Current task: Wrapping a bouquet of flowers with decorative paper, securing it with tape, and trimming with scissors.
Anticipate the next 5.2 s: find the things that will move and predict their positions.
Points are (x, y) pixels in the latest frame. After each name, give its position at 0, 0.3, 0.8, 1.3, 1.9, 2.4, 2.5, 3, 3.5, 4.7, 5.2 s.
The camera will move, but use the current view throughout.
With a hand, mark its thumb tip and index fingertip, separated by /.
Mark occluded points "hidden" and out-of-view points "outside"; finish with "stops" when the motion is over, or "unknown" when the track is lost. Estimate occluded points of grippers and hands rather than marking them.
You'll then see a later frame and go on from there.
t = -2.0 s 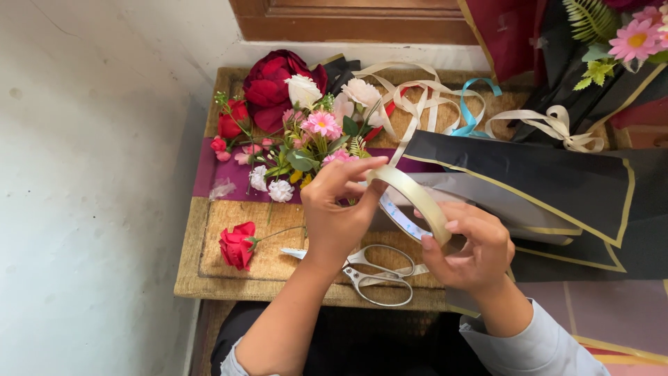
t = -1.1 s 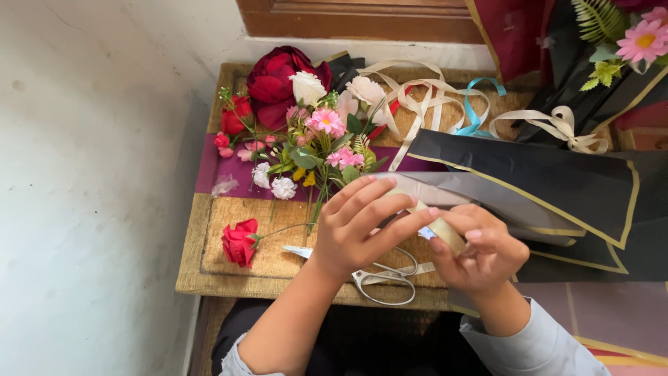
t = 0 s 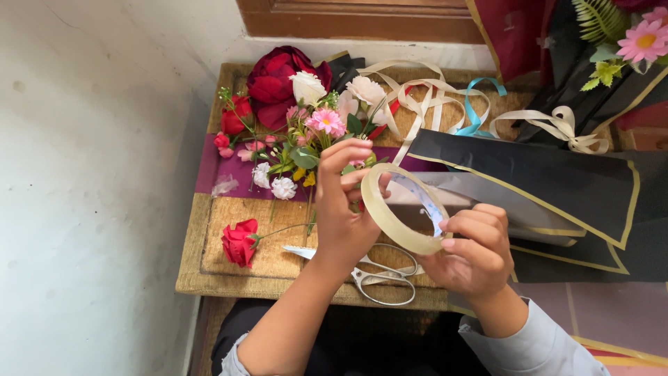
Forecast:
roll of clear tape: (405, 209) (408, 212) (430, 225) (425, 220) (417, 209) (427, 226) (426, 227) (421, 217) (422, 213) (426, 225) (425, 225)
left hand: (388, 172)/(367, 150) (395, 180)/(409, 169) (443, 229)/(435, 221) (400, 188)/(403, 192) (388, 180)/(378, 171) (424, 212)/(442, 215) (422, 212)/(436, 217) (399, 185)/(391, 189) (395, 184)/(374, 184) (431, 227)/(437, 203) (432, 219)/(437, 214)
right hand: (415, 236)/(447, 243) (417, 234)/(450, 235) (430, 231)/(458, 225) (429, 246)/(467, 234) (427, 239)/(470, 242) (429, 236)/(456, 240) (430, 238)/(455, 242) (430, 243)/(464, 243) (434, 237)/(474, 238) (431, 230)/(445, 216) (433, 231)/(457, 237)

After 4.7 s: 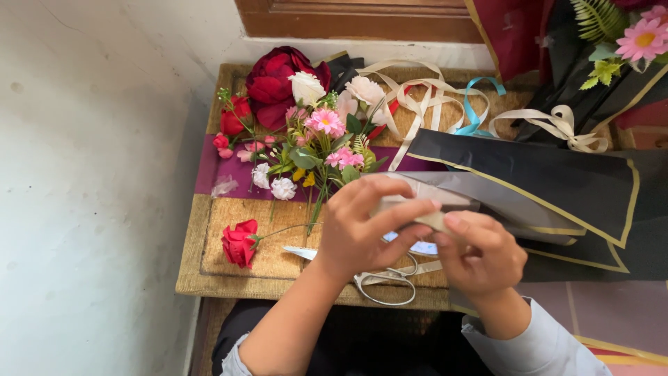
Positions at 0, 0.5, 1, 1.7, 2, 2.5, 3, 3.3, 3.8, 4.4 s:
left hand: (431, 226)/(437, 202) (432, 218)/(437, 213) (439, 216)/(443, 203) (432, 211)/(429, 207) (431, 210)/(427, 207) (430, 206)/(429, 207) (439, 224)/(440, 199) (422, 222)/(428, 204) (386, 213)/(409, 200) (378, 206)/(397, 190)
right hand: (431, 230)/(445, 215) (434, 231)/(457, 237) (438, 225)/(459, 232) (436, 224)/(456, 229) (435, 225)/(455, 228) (435, 223)/(455, 227) (428, 236)/(487, 237) (433, 240)/(484, 228) (436, 251)/(459, 232) (435, 257)/(490, 241)

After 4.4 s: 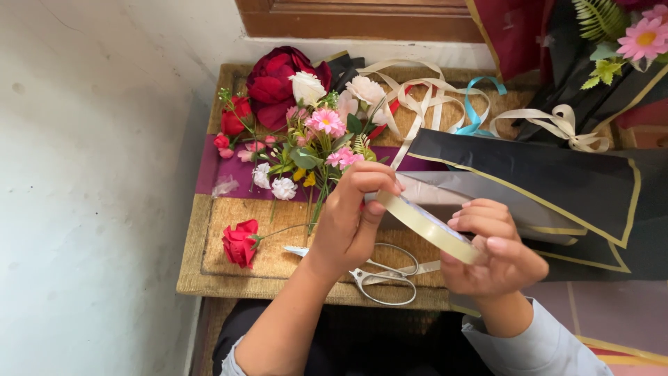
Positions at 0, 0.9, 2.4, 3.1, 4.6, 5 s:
left hand: (377, 204)/(397, 189) (399, 214)/(420, 198) (422, 223)/(441, 218) (391, 190)/(397, 190) (415, 223)/(425, 228) (396, 204)/(400, 217)
right hand: (434, 256)/(490, 240) (433, 242)/(462, 261) (432, 240)/(452, 246) (431, 242)/(471, 243) (440, 244)/(502, 265) (434, 255)/(481, 261)

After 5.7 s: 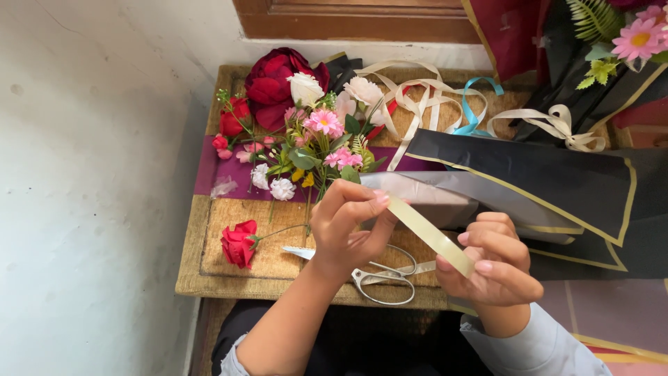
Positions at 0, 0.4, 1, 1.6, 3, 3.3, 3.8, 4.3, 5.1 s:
left hand: (396, 197)/(388, 202) (400, 194)/(390, 199) (422, 214)/(437, 214) (397, 194)/(403, 197) (430, 197)/(407, 168) (436, 234)/(430, 220) (401, 198)/(411, 205) (398, 196)/(403, 202) (396, 196)/(402, 203)
right hand: (436, 259)/(483, 267) (438, 254)/(482, 268) (433, 246)/(458, 260) (436, 249)/(466, 256) (420, 241)/(446, 231) (424, 237)/(448, 229) (430, 248)/(452, 244) (433, 248)/(458, 245) (437, 239)/(459, 233)

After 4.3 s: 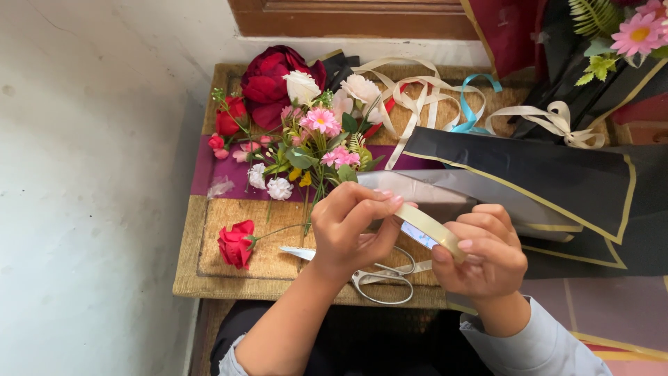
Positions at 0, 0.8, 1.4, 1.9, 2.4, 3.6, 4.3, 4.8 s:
right hand: (431, 248)/(456, 245) (435, 240)/(457, 233) (436, 244)/(460, 257) (433, 240)/(435, 230) (432, 246)/(446, 235) (440, 244)/(452, 239) (441, 244)/(457, 233) (443, 248)/(459, 236)

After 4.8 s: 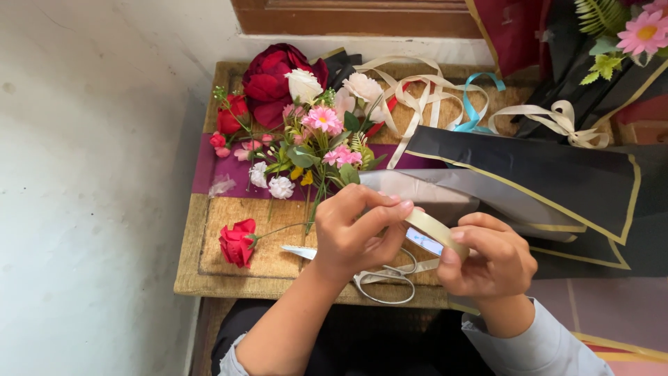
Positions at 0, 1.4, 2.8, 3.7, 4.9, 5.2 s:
right hand: (444, 248)/(461, 236) (444, 247)/(455, 243) (426, 272)/(437, 255) (434, 275)/(434, 261) (458, 281)/(443, 239) (467, 281)/(445, 241)

